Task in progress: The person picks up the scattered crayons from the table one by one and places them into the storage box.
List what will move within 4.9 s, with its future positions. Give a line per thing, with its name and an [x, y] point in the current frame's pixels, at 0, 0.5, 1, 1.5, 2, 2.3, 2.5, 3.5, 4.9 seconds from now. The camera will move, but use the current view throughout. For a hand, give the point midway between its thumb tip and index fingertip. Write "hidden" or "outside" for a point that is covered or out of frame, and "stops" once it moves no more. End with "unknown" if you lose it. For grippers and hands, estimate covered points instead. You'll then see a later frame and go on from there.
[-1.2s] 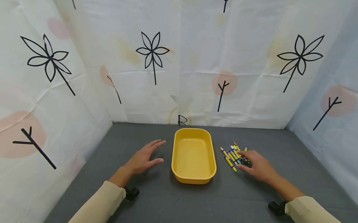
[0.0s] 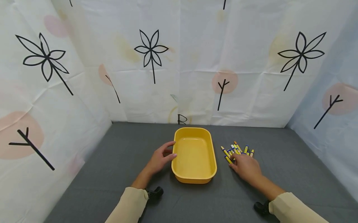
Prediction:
yellow-wrapped crayon with yellow-green tip: [230, 161] [229, 162] [227, 143] [208, 127] [192, 130] [187, 135] [187, 138] [186, 142] [185, 143]
right hand: [230, 164] [231, 166] [230, 147] [211, 130] [195, 133] [190, 137] [189, 139] [190, 144] [219, 141]

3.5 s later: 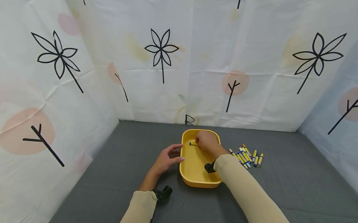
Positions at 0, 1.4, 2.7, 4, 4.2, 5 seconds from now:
yellow-wrapped crayon with peach tip: [234, 155] [234, 155] [235, 150] [202, 129] [201, 135] [194, 146]
right hand: [198, 145] [228, 143] [234, 151] [200, 131] [197, 135] [194, 147]

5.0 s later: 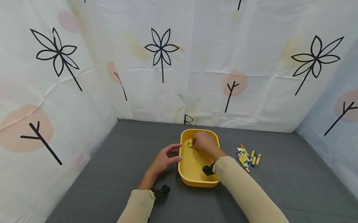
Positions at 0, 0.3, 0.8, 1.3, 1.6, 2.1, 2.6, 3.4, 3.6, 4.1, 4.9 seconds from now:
yellow-wrapped crayon with pink tip: [243, 165] [243, 165] [243, 165] [243, 165] [243, 165] [243, 165] [245, 165] [237, 159] [235, 152] [222, 134] [196, 138]
right hand: [193, 146] [193, 145] [203, 130] [221, 130] [226, 139] [234, 152] [240, 160] [235, 159] [233, 153] [221, 136] [195, 140]

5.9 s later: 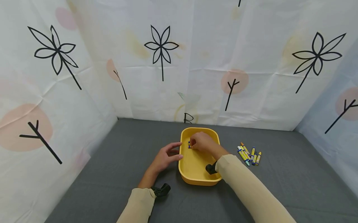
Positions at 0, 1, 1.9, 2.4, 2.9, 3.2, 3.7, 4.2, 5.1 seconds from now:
yellow-wrapped crayon with light blue tip: [244, 159] [244, 159] [244, 159] [244, 159] [240, 158] [240, 158] [233, 138] [214, 129] [196, 147]
right hand: [191, 148] [213, 128] [236, 149] [241, 155] [239, 159] [239, 158] [233, 139] [214, 130] [192, 146]

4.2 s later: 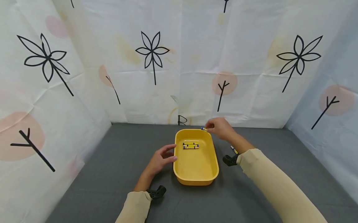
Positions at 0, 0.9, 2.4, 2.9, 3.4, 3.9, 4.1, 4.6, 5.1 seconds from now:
yellow-wrapped crayon with light blue tip: [206, 129] [189, 148] [191, 150] stops
yellow-wrapped crayon with white tip: [234, 150] [234, 150] [234, 150] [234, 150] [234, 150] [234, 151] [234, 151] [230, 139] [216, 123]
right hand: [206, 131] [186, 147] [208, 130] [224, 139] [235, 150] [233, 153] [233, 152] [230, 139] [215, 124]

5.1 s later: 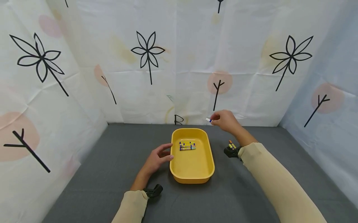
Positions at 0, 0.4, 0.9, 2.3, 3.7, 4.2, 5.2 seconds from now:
yellow-wrapped crayon with white tip: [211, 121] [198, 124] [188, 138] [187, 151] stops
right hand: [211, 123] [197, 126] [187, 140] [185, 141] [228, 144] [232, 150] [229, 146]

